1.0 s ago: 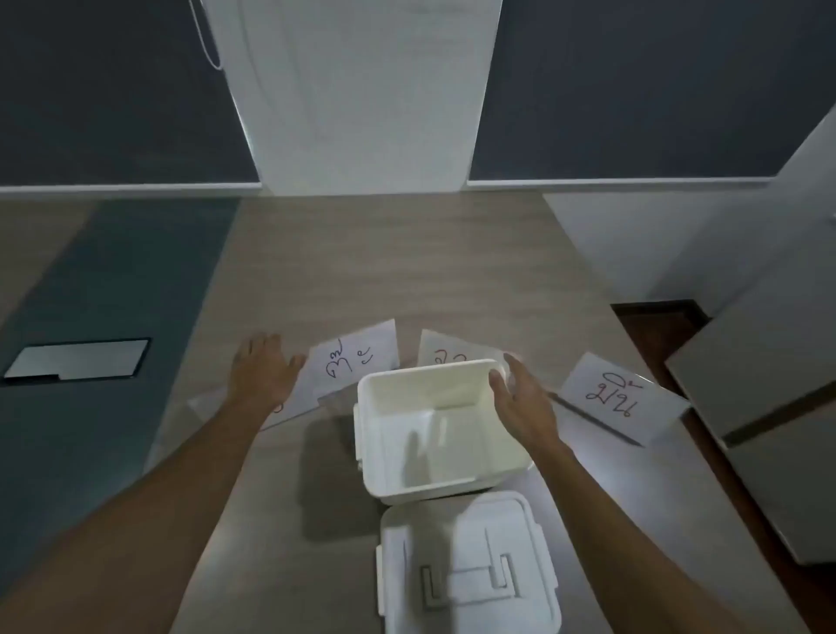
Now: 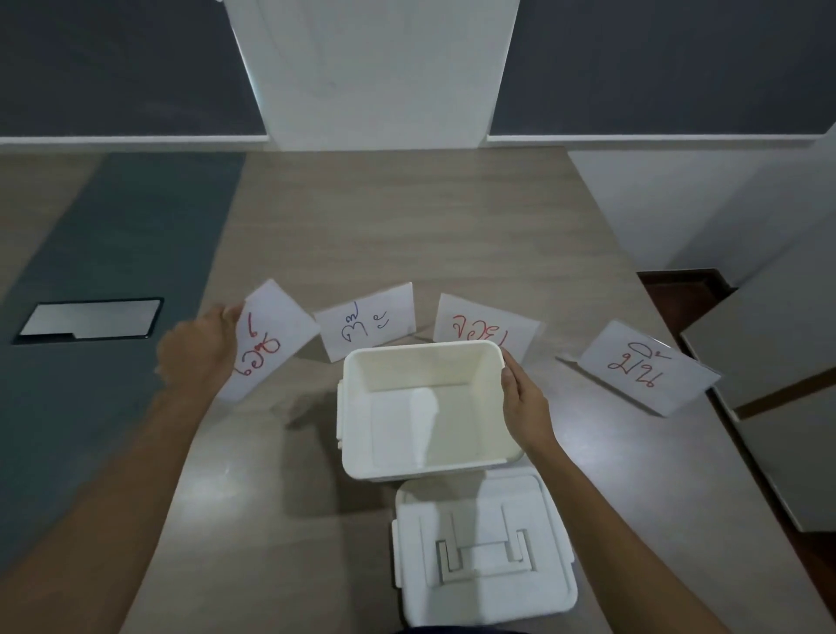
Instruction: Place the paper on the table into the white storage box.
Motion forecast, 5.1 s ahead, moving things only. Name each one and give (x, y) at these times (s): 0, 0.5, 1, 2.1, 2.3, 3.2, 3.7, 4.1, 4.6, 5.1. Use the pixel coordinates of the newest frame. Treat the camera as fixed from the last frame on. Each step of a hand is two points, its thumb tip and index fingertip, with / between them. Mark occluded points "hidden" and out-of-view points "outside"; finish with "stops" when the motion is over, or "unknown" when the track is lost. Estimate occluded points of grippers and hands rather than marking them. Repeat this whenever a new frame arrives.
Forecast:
white paper card with red writing: (265, 340) (430, 360) (459, 466) (434, 469) hidden hidden hidden hidden hidden hidden
white paper card with dark writing: (367, 320) (367, 320) (367, 320) (378, 278) (419, 292) (445, 459) hidden hidden hidden hidden
white paper card with red writing: (485, 328) (485, 328) (485, 328) (485, 328) (485, 328) (485, 328) (481, 323) (451, 292) (419, 442) (439, 443)
white plastic storage box: (428, 409) (439, 435) (443, 423) (431, 394) (434, 400) (436, 419) (448, 404) (438, 391) (434, 407) (478, 407)
left hand: (231, 302)/(218, 327) (440, 325)/(408, 328) (460, 433)/(425, 461) (360, 256)/(350, 265) (394, 271)/(381, 278) (434, 427)/(422, 436) (344, 403)/(339, 373) (346, 399)/(343, 368) (345, 398)/(342, 370) (357, 390)/(356, 361)
right hand: (508, 372)/(496, 348) (505, 371)/(493, 349) (509, 373)/(497, 352) (509, 372)/(497, 348) (509, 371)/(497, 348) (508, 373)/(495, 352) (488, 320)/(493, 303) (480, 286)/(475, 277) (432, 423)/(429, 427) (454, 394)/(452, 392)

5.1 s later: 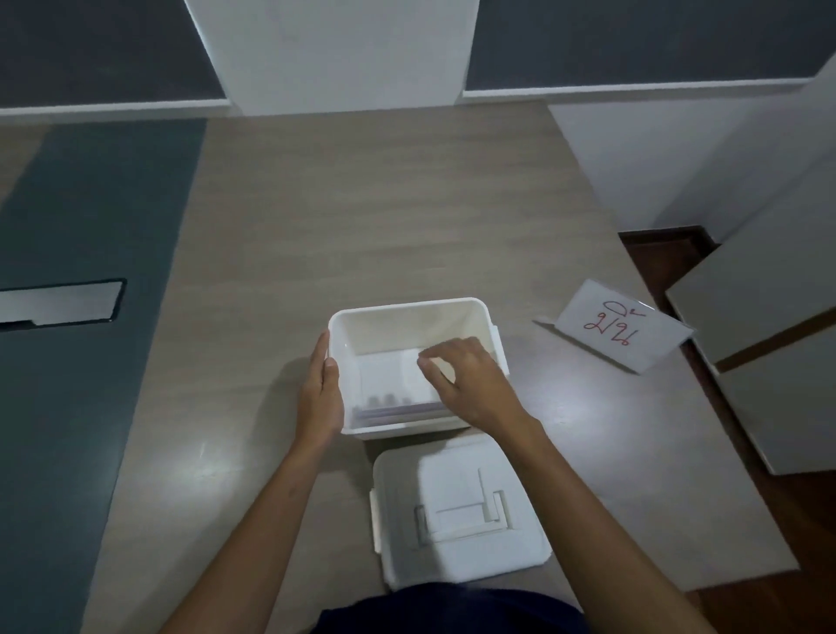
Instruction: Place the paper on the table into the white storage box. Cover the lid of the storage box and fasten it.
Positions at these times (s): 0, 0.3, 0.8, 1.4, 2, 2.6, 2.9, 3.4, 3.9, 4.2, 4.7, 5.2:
white paper card with red writing: (622, 325) (636, 331) (619, 330) (478, 347) (468, 393) hidden hidden hidden hidden hidden hidden hidden
white plastic storage box: (415, 367) (490, 357) (550, 346) (525, 354) (524, 372) (534, 415) stops
white plastic box lid with handle: (460, 510) (460, 510) (460, 510) (460, 510) (460, 510) (460, 510) (458, 516) (476, 443) (478, 352) (474, 347) (445, 351) (440, 337)
left hand: (327, 361)/(327, 332) (362, 346)/(361, 318) (399, 339)/(398, 312) (397, 340)/(395, 314) (397, 337)/(394, 312) (393, 484)/(372, 485) (401, 505)/(379, 498) (400, 447)/(355, 417) (419, 341)/(390, 326) (418, 339)/(407, 347) (382, 349)/(368, 351) (364, 334)/(345, 317)
right hand: (425, 360)/(424, 359) (574, 311)/(594, 285) (641, 315)/(643, 308) (504, 334)/(498, 330) (475, 372)/(485, 396) (528, 458)/(545, 448) (518, 491)/(537, 477) (552, 440)/(586, 418) (542, 345)/(565, 334) (538, 333)/(547, 348) (506, 331)/(531, 332) (514, 318)/(522, 319)

